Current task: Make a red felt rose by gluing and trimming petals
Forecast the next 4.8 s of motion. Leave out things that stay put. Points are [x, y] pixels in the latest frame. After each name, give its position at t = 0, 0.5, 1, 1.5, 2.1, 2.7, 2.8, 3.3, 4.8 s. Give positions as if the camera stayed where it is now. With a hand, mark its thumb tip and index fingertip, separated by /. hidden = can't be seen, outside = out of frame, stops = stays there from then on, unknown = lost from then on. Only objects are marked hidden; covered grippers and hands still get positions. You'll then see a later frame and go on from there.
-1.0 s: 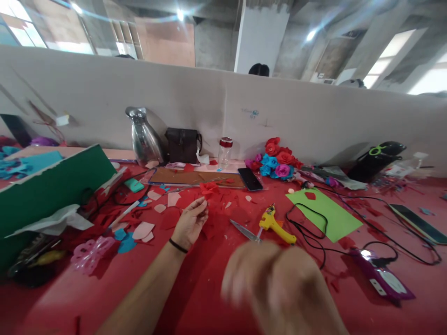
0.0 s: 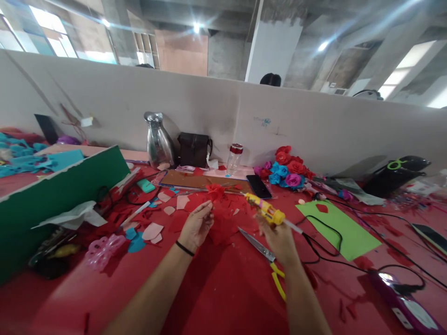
red felt rose: [216, 194] [220, 196] [221, 198] [222, 198] [221, 198] [221, 198] [222, 197] [224, 198] [231, 203]
yellow hot glue gun: [267, 211] [248, 222] [247, 222] [247, 222] [249, 222] [252, 221] [251, 221] [252, 222] [285, 235]
left hand: [214, 205]/[210, 204] [218, 209]/[214, 208] [220, 211]/[217, 209] [220, 211]/[216, 209] [220, 211]/[216, 208] [219, 211]/[216, 208] [219, 211]/[216, 209] [219, 212]/[216, 209] [227, 219]/[221, 215]
right hand: [258, 216]/[259, 228] [240, 227]/[240, 233] [239, 225]/[239, 232] [240, 225]/[239, 230] [241, 224]/[240, 229] [243, 224]/[241, 230] [242, 224]/[241, 231] [244, 224]/[245, 230] [238, 216]/[234, 213]

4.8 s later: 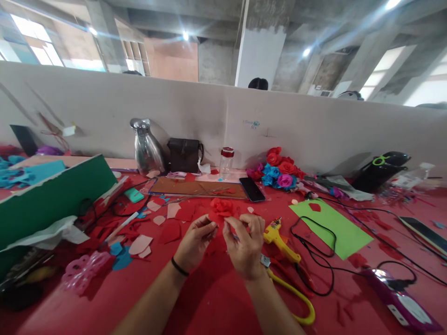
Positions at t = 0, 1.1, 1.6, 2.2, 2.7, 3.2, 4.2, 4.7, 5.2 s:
right hand: [229, 222]/[224, 219] [221, 223]/[221, 218] [225, 226]/[225, 216] [221, 224]/[221, 235] [222, 224]/[222, 236] [224, 223]/[226, 222] [225, 223]/[225, 220] [223, 221]/[224, 220] [224, 219]/[222, 219]

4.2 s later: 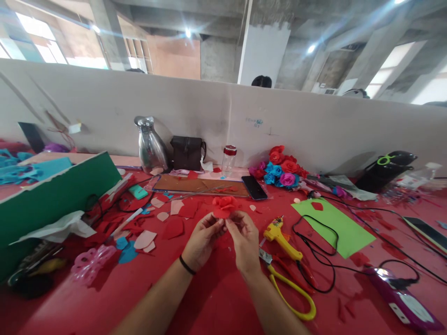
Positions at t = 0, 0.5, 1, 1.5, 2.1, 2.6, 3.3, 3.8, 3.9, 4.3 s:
red felt rose: [224, 207] [226, 205] [229, 205] [225, 208] [222, 209] [223, 214] [211, 206] stops
left hand: [225, 223]/[222, 219] [226, 222]/[223, 219] [223, 218]/[222, 219] [219, 216]/[218, 215] [219, 218]/[215, 217] [225, 226]/[223, 220] [218, 220]/[214, 214] [218, 221]/[210, 217] [217, 221]/[211, 217] [217, 220]/[212, 212]
right hand: [227, 220]/[228, 217] [226, 217]/[227, 216] [226, 216]/[224, 216] [222, 219]/[218, 216] [220, 220]/[216, 221] [225, 225]/[221, 220] [228, 218]/[222, 221] unknown

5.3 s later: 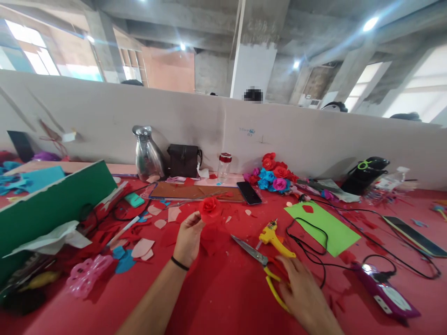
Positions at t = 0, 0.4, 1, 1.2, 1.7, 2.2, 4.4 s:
scissors with yellow and red handles: [266, 264] [266, 265] [264, 278] [263, 258] [230, 235] [235, 238] [237, 237]
left hand: [210, 222]/[204, 217] [208, 220]/[202, 216] [208, 221]/[200, 217] [208, 221]/[201, 216] [209, 223]/[203, 217] [213, 222]/[207, 219] [198, 219]/[203, 212]
right hand: [283, 278]/[273, 259] [288, 280]/[268, 264] [277, 301]/[265, 267] [259, 285]/[257, 253] [229, 249]/[221, 231] [232, 248]/[224, 236] [232, 248]/[227, 245]

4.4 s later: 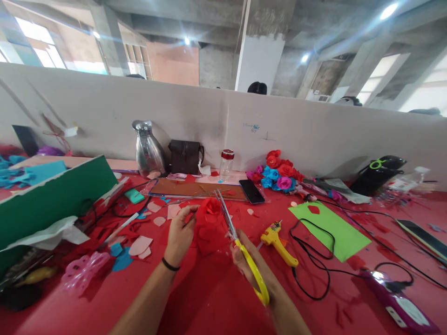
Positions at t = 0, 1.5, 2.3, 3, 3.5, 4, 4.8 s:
red felt rose: [210, 210] [204, 206] [211, 206] [211, 207] [216, 215] [216, 217] [212, 217]
scissors with yellow and red handles: [237, 239] [245, 236] [262, 263] stops
left hand: [197, 218]/[202, 210] [203, 216]/[198, 210] [210, 219]/[204, 215] [214, 220]/[208, 220] [220, 226]/[214, 223] unknown
right hand: [231, 250]/[226, 246] [237, 243]/[239, 243] [227, 234]/[225, 231] [219, 230]/[218, 224] [224, 228]/[222, 235] [222, 226]/[222, 239] [217, 234]/[212, 237]

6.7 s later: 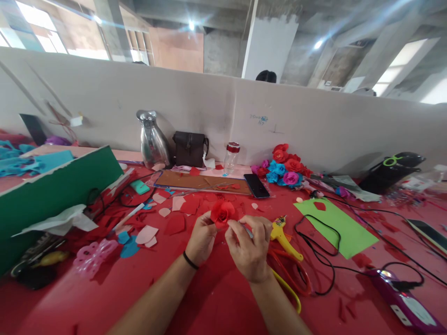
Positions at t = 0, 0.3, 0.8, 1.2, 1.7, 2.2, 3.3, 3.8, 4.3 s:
red felt rose: [223, 214] [221, 212] [225, 212] [226, 214] [224, 212] [217, 208] [220, 206] stops
left hand: [229, 225]/[224, 218] [229, 225]/[222, 215] [223, 223]/[221, 215] [220, 220]/[219, 215] [223, 220]/[220, 214] [227, 220]/[221, 215] [223, 219]/[216, 221] stops
right hand: [234, 226]/[228, 223] [237, 226]/[233, 223] [219, 230]/[226, 221] [225, 226]/[224, 223] [225, 223]/[226, 222] [247, 224]/[241, 222] [222, 222]/[221, 224] [226, 216]/[226, 224] [224, 218]/[225, 225]

